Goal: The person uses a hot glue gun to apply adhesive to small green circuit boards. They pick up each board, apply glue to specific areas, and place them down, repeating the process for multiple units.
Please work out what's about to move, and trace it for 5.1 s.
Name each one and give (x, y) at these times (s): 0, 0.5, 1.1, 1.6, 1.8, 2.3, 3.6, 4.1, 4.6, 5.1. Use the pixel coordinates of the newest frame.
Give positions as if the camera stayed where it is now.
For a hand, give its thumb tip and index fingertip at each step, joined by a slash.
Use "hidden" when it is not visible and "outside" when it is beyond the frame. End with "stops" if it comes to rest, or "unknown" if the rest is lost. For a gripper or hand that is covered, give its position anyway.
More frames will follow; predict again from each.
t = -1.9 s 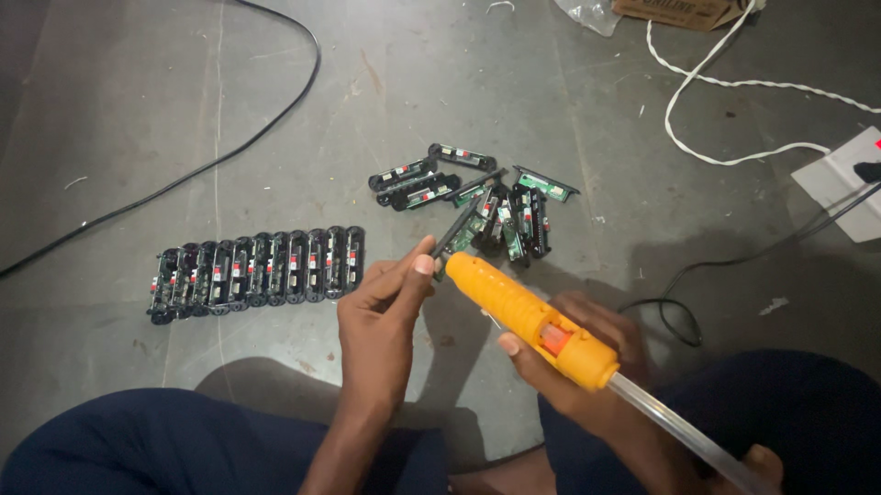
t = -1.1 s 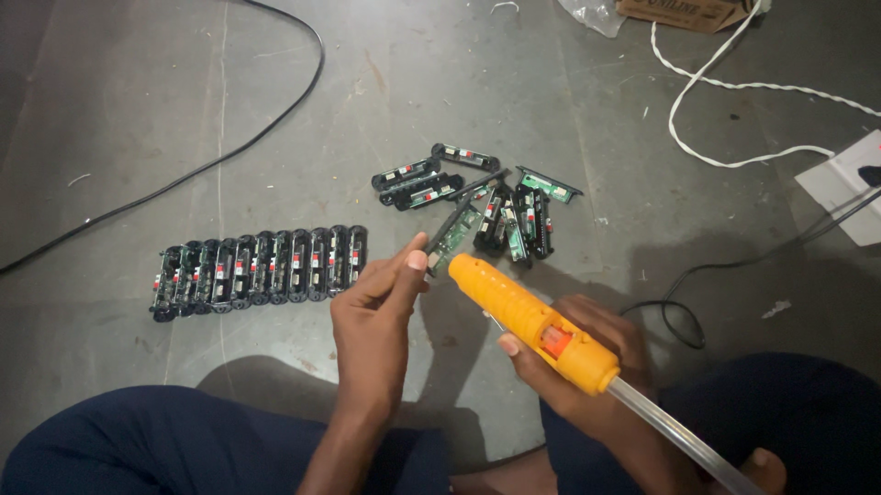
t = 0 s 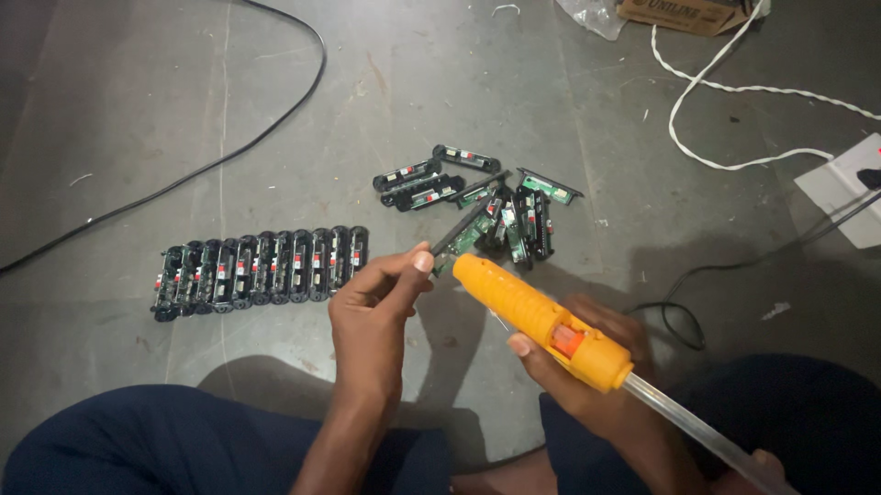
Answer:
yellow hot glue gun: (551, 327) (539, 330) (535, 338) (543, 333) (539, 337) (533, 345) (539, 342) (571, 309) (656, 268) (705, 255)
green circuit board with black faceplate: (460, 235) (457, 238) (451, 234) (453, 237) (451, 236) (458, 235) (447, 234) (434, 237) stops
left hand: (423, 262)/(427, 251) (420, 260)/(426, 263) (412, 256)/(421, 261) (415, 259)/(423, 266) (413, 261)/(421, 266) (419, 262)/(428, 268) (408, 258)/(418, 266) (399, 258)/(410, 268) (402, 259)/(420, 259) (395, 261)/(417, 271)
right hand: (517, 345)/(541, 340) (503, 345)/(540, 343) (504, 354)/(535, 349) (502, 350)/(535, 345) (506, 353)/(540, 351) (498, 360)/(527, 347) (504, 359)/(538, 355) (536, 321)/(576, 316) (635, 275)/(623, 276) (703, 268)/(667, 277)

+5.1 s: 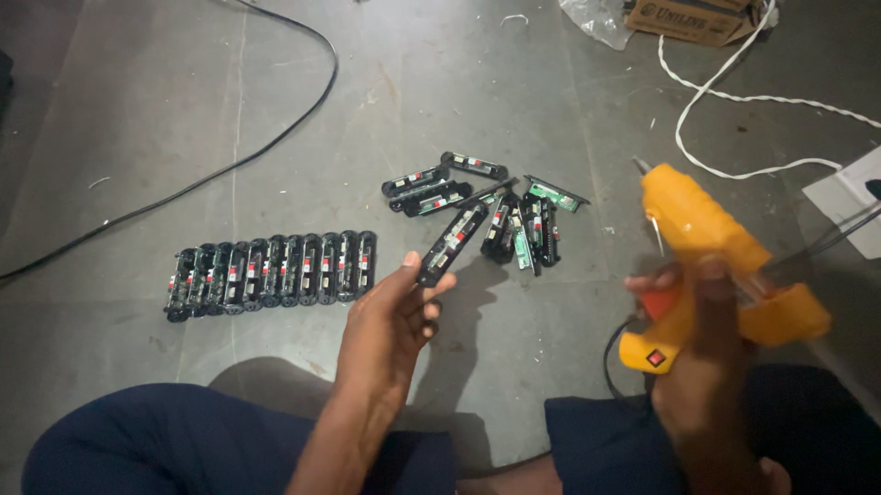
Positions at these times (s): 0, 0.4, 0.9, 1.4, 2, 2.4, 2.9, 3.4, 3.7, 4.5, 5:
yellow hot glue gun: (716, 258) (830, 236) (614, 314) (575, 325) (572, 323) (571, 322) (761, 259) (787, 249) (776, 252) (747, 245) (676, 254)
green circuit board with black faceplate: (452, 243) (456, 240) (466, 238) (472, 241) (474, 241) (473, 241) (448, 243) (409, 274) (403, 256) stops
left hand: (410, 260)/(430, 270) (411, 259)/(427, 266) (414, 257)/(431, 269) (426, 259)/(439, 278) (427, 260)/(448, 278) (423, 261)/(444, 278) (408, 258)/(438, 271) (383, 283)/(400, 284) (369, 293)/(393, 302) (453, 274)/(448, 267) (432, 219)/(435, 196)
right hand: (714, 271)/(677, 280) (805, 273)/(760, 261) (590, 339)/(586, 328) (540, 347)/(554, 334) (541, 347)/(558, 332) (540, 346)/(568, 323) (784, 291)/(722, 284) (828, 273)/(743, 286) (807, 267)/(728, 283) (715, 243)/(704, 257) (648, 262)/(649, 260)

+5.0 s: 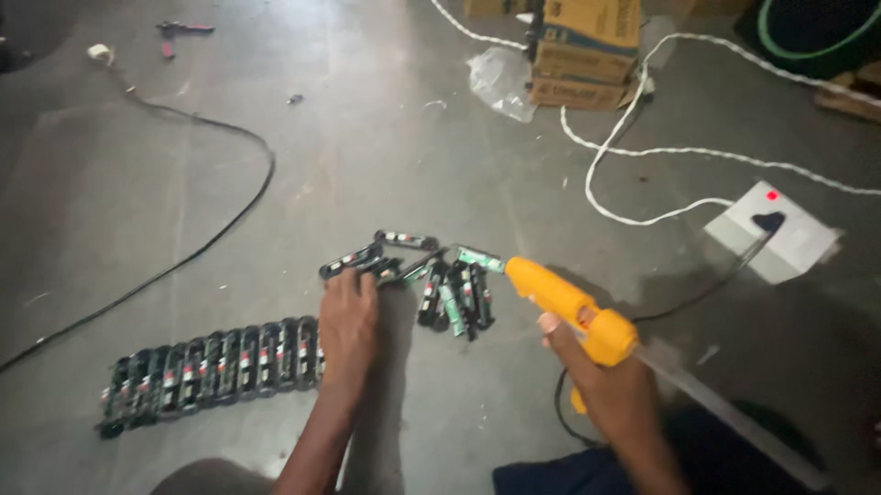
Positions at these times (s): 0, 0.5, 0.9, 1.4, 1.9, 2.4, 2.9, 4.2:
yellow hot glue gun: (578, 316) (573, 314) (574, 313) (532, 344) (504, 365) stops
green circuit board with black faceplate: (381, 274) (378, 274) (363, 274) (366, 349) (386, 352) (393, 335) (392, 340) (407, 344)
left hand: (368, 298)/(369, 276) (370, 302)/(369, 286) (363, 300)/(343, 280) (374, 354)/(347, 306) (381, 351)/(354, 309) (393, 353)/(361, 286) (381, 340)/(376, 296) (402, 359)/(388, 290)
right hand: (553, 327)/(559, 323) (545, 327)/(552, 321) (543, 324)/(548, 323) (497, 368)/(527, 369) (476, 393)/(501, 381) (487, 415)/(485, 389) (486, 395)/(501, 382) (482, 390)/(493, 386)

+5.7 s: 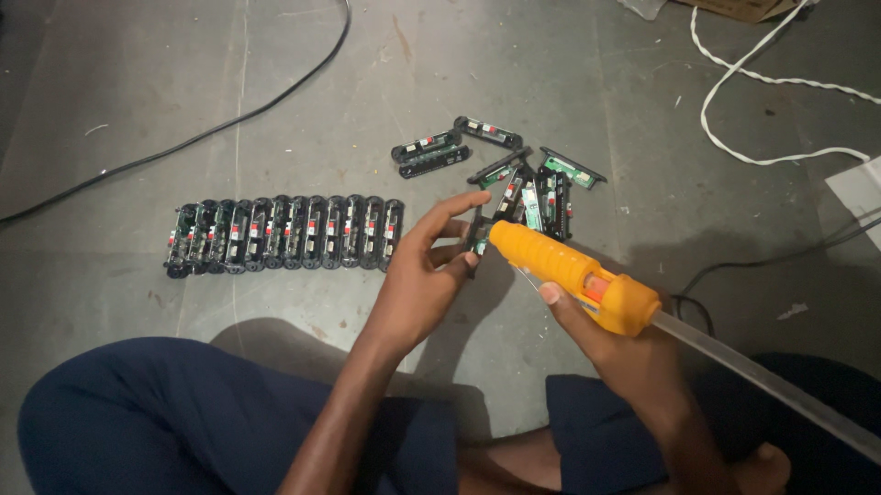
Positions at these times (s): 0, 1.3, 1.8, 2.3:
left hand: (475, 265)/(486, 195) (482, 254)/(468, 183) stops

